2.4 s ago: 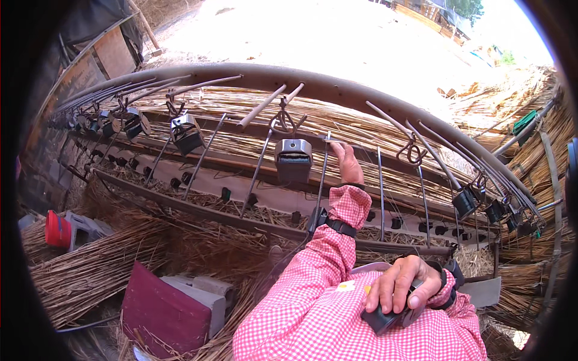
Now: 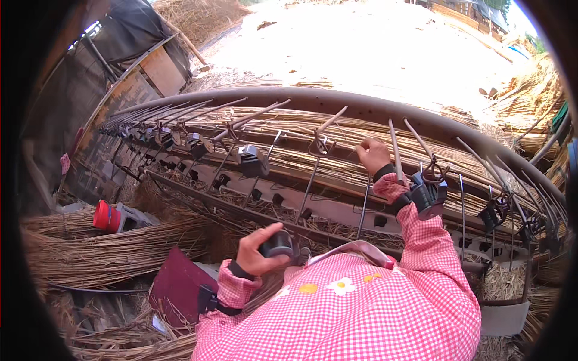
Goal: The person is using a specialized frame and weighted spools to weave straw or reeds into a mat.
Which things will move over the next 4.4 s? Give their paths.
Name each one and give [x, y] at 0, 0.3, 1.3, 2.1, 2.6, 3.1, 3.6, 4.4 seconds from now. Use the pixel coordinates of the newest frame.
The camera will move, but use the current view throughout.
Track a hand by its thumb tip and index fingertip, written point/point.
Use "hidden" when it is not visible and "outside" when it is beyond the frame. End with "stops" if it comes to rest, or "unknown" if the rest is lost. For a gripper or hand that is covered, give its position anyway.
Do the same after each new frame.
dark metal twine spool with bracket: [279, 245] [319, 291] [355, 161] [317, 179] [489, 211] stops
dark metal twine spool with bracket: hidden hidden hidden hidden hidden hidden [399, 286] [419, 235]
left hand: [294, 263]/[288, 229] [294, 250]/[297, 209] [363, 174]/[356, 143] [340, 202]/[327, 171] [371, 219]/[376, 214] [355, 216]/[355, 211] [360, 221]/[363, 215] [377, 230]/[374, 228]
right hand: [360, 146]/[365, 149] [329, 303]/[303, 299] [371, 155]/[358, 166] [394, 184]/[402, 184] [353, 253]/[352, 250] [390, 260]/[383, 257] [394, 261]/[388, 267] [419, 217]/[412, 215]

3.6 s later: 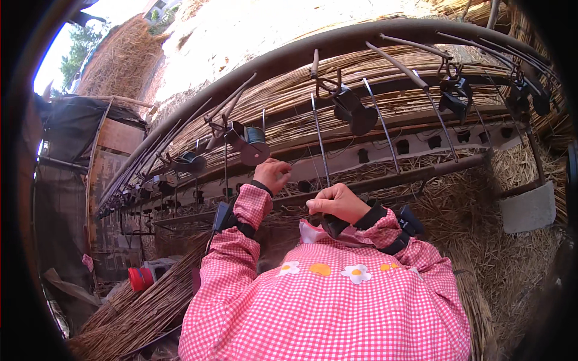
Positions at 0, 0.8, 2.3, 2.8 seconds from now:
dark metal twine spool with bracket: [354, 111] [354, 111] [273, 120] [359, 95]
dark metal twine spool with bracket: [334, 225] [317, 170] [341, 189] [363, 154]
left hand: [291, 176]/[292, 169] [305, 177]/[303, 177] [272, 130]/[273, 103] [308, 173]/[301, 161]
right hand: [312, 203]/[313, 210] [311, 152]/[297, 155] [319, 151]/[315, 169] [322, 136]/[312, 150]

